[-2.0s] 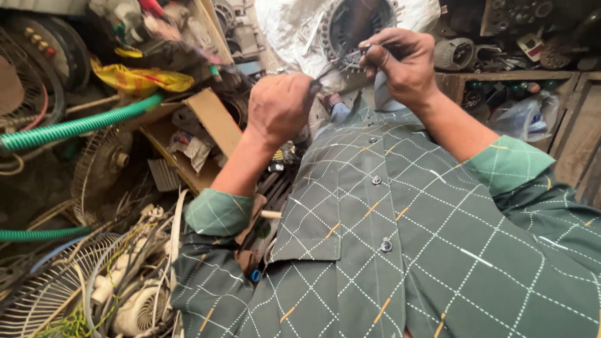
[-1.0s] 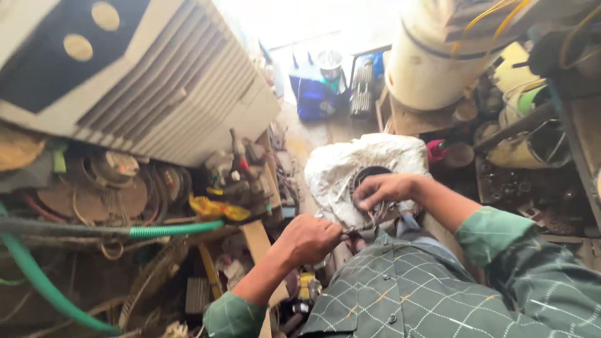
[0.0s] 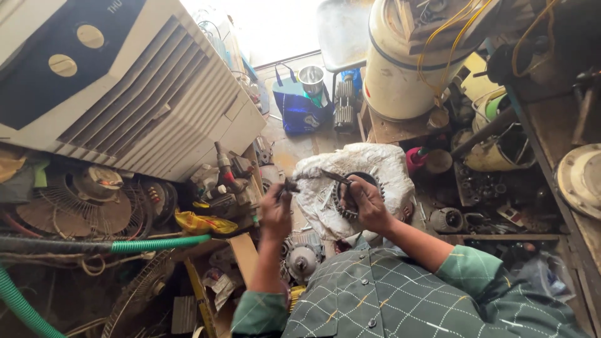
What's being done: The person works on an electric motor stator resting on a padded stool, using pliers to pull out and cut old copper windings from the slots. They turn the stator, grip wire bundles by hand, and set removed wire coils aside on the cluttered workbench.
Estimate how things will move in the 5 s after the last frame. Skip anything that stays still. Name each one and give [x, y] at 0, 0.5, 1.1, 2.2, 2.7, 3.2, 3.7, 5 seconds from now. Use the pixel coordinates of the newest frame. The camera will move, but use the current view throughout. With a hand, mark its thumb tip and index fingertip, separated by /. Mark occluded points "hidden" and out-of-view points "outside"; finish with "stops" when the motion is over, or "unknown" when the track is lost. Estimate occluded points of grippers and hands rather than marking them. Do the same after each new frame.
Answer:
bundle of old copper wire: [324, 176] [335, 192] [365, 209] [371, 213] [365, 196] [342, 206] [345, 198] outside
left hand: [289, 191]/[298, 186] [353, 216]/[336, 184] [375, 238]/[372, 200] [378, 225]/[365, 213] [355, 207]/[345, 207] [331, 204]/[326, 196] [340, 198]/[344, 194] [346, 223]/[335, 207]
right hand: [353, 187]/[344, 200] [352, 206]/[346, 198] [396, 178]/[368, 173] [393, 177]/[386, 199] [379, 189]/[374, 179] [343, 217]/[354, 213] [335, 205]/[338, 188] [594, 323]/outside

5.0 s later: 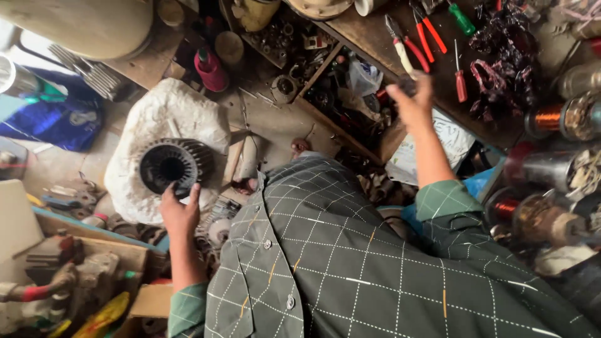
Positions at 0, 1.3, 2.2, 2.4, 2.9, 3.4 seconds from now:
finned metal motor stator: [175, 167] [181, 161] [183, 171] [183, 172] [190, 177] [187, 179]
pliers with red and cream handles: [402, 47] hidden [287, 128] [264, 134] [253, 133] [228, 159]
left hand: [197, 186]/[175, 183] [179, 167]/[152, 159] [207, 177]/[170, 181] [207, 177]/[176, 181] [207, 188]/[186, 187] [230, 190]/[194, 175]

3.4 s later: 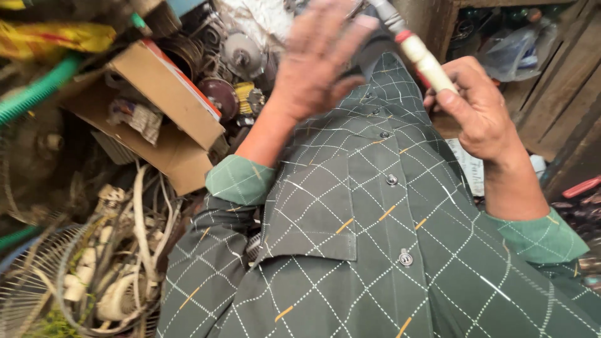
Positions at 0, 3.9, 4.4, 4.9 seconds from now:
finned metal motor stator: [333, 8] hidden hidden [314, 0]

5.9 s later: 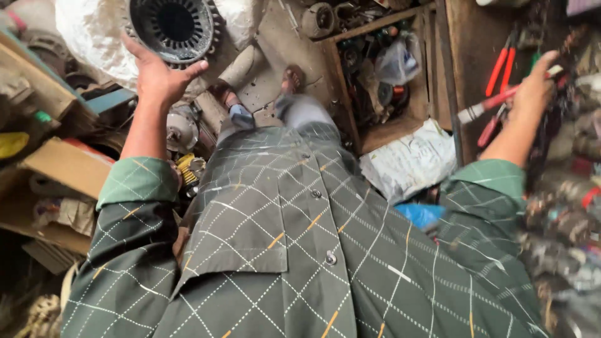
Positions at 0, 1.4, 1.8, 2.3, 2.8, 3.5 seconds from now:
finned metal motor stator: [175, 26] [156, 105] [167, 24] [164, 8] [169, 11] [178, 34]
pliers with red and cream handles: [501, 100] [492, 70] stops
paintbrush with red handle: hidden [357, 30] [312, 40] [242, 12] outside [190, 15]
left hand: [204, 65]/[110, 30] [179, 151]/[148, 165] [215, 70]/[125, 30] [226, 40]/[218, 25] [155, 48]/[153, 41] [170, 148]/[160, 147]
right hand: [547, 45]/[528, 69] [359, 37]/[370, 35] [376, 63]/[354, 59] [245, 34]/[235, 14] outside [184, 2]/[178, 11]

